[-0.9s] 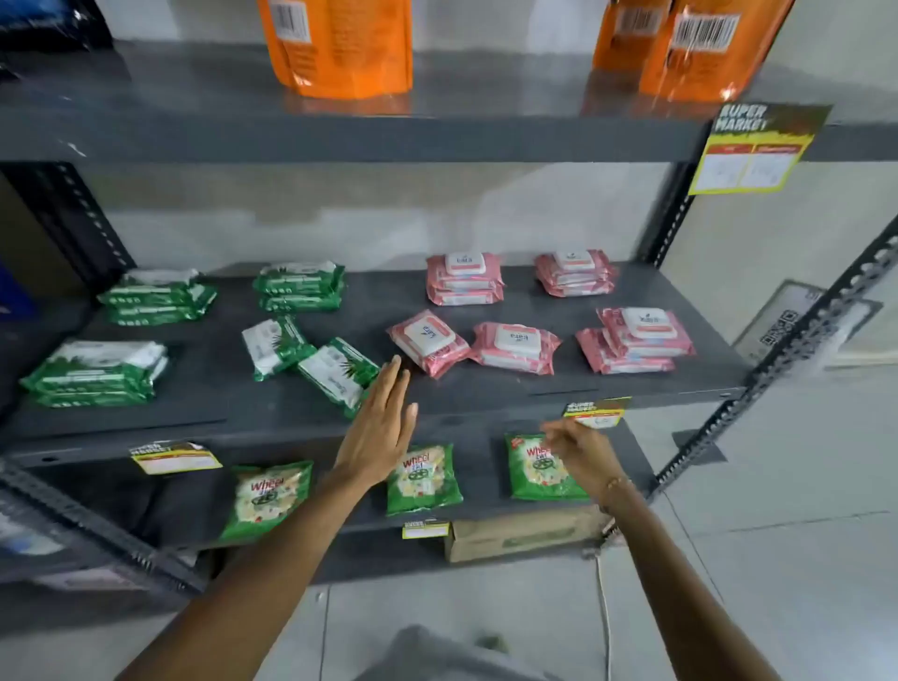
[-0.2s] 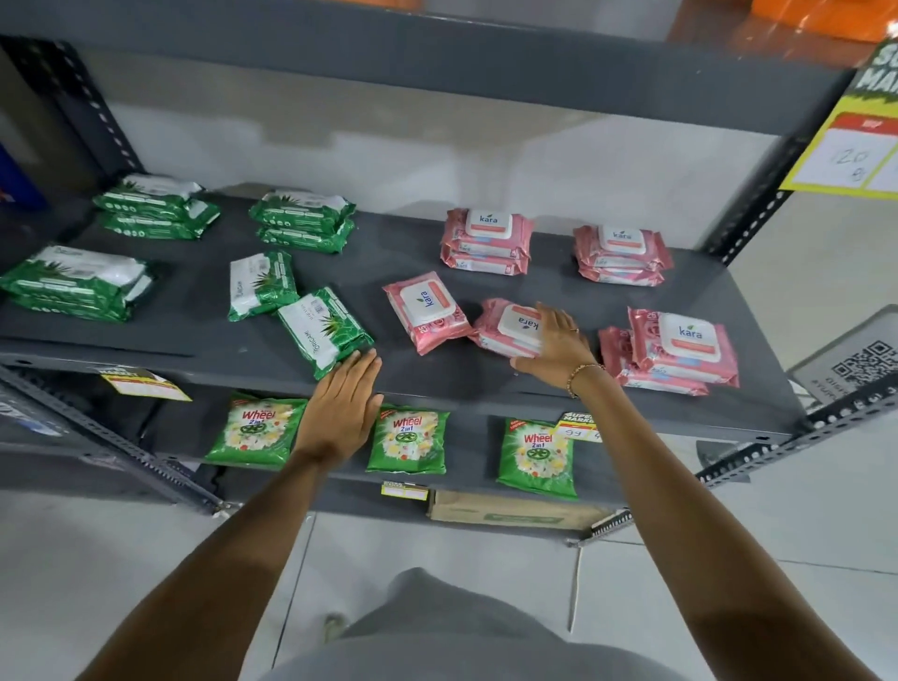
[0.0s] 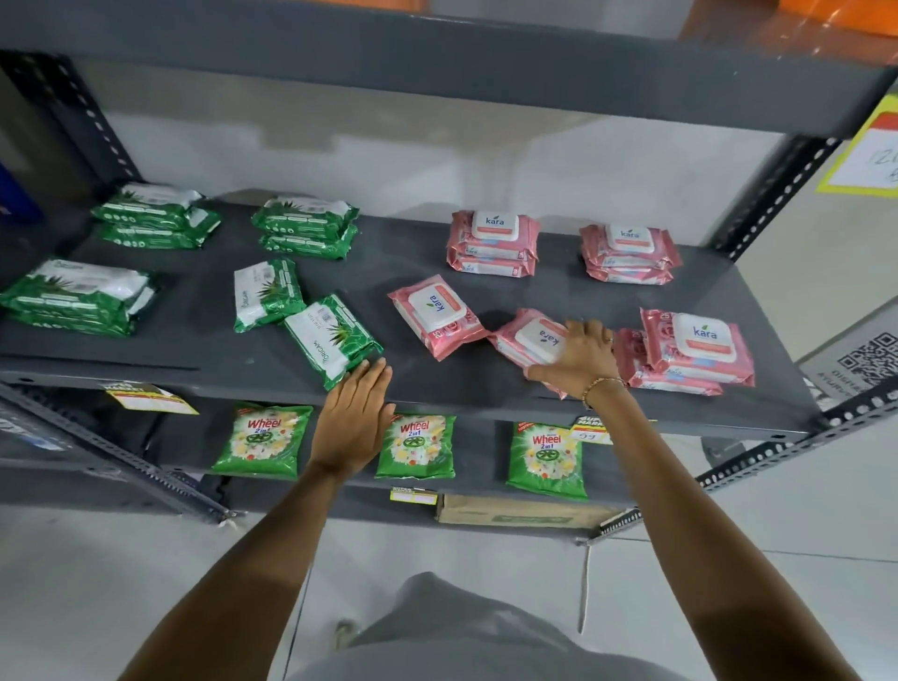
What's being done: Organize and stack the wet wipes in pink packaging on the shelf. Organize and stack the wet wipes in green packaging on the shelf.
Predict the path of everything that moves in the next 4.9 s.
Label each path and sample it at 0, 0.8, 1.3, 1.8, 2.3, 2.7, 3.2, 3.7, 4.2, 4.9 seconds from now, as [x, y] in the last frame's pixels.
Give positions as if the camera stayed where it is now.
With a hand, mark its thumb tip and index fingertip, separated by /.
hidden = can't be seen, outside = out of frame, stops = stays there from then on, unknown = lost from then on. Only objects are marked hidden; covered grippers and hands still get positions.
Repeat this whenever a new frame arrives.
pink wet wipes pack: [539, 344] [436, 289] [442, 292] [488, 320] [486, 318] [497, 323] [498, 322] [495, 322] [515, 323] [515, 323]
pink wet wipes pack: [438, 315] [438, 315] [454, 327] [481, 359] [486, 354] [495, 361] [495, 362] [493, 362] [527, 363] [527, 363]
left hand: [390, 398]/[381, 380] [388, 403]/[383, 374] [430, 292]/[437, 318] [449, 306]/[408, 301] [453, 305]/[468, 331] [465, 302]/[477, 332] [467, 299]/[477, 335] [465, 297]/[468, 343] [262, 340]/[267, 328] [180, 392]/[178, 369]
right hand: [527, 373]/[567, 333] [417, 307]/[461, 279] [449, 276]/[456, 297] [508, 310]/[538, 334] [502, 310]/[512, 335] [519, 320]/[526, 345] [522, 315]/[528, 343] [523, 315]/[531, 347] [423, 297]/[416, 295] [319, 370]/[363, 326]

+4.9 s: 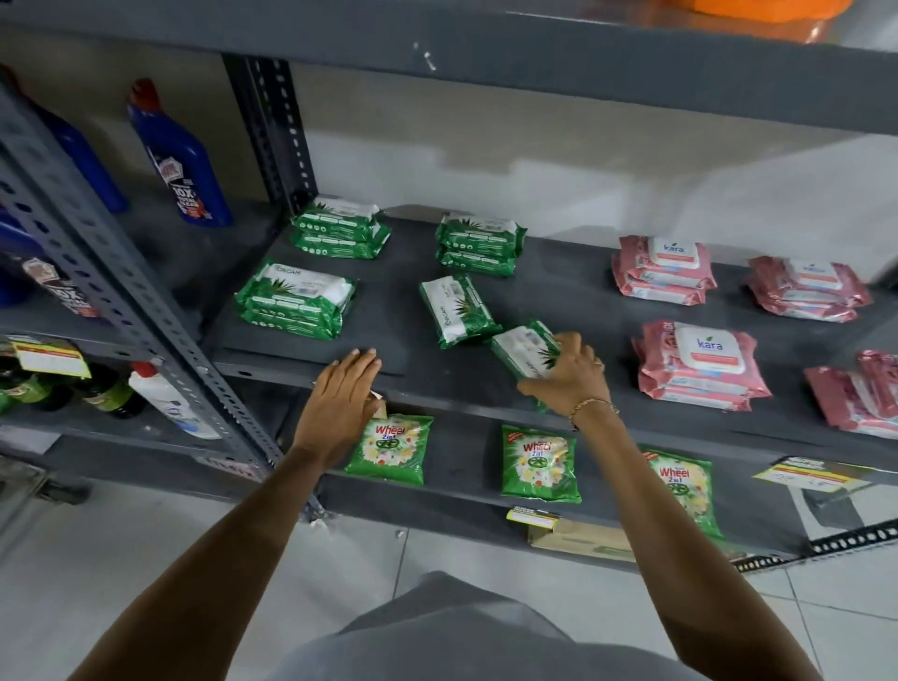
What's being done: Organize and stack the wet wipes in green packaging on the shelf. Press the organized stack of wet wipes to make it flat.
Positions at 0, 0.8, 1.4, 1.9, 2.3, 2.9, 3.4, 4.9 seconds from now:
green wet wipes pack: [530, 354] [450, 295] [462, 294] [467, 318] [466, 318] [464, 317] [462, 318] [461, 324]
green wet wipes pack: [457, 309] [457, 309] [468, 329] [482, 349] [464, 352] [461, 350] [458, 350] [468, 353]
left hand: [383, 397]/[369, 373] [382, 388]/[373, 362] [455, 300]/[440, 331] [440, 312]/[441, 350] [436, 298]/[422, 314] [438, 299]/[430, 316] [437, 300]/[427, 314] [484, 316]/[465, 282]
right hand: [520, 386]/[557, 345] [436, 315]/[474, 295] [475, 300]/[485, 323] [503, 285]/[511, 307] [475, 320]/[497, 347] [485, 312]/[494, 327] [479, 317]/[490, 331] [687, 333]/[697, 312]

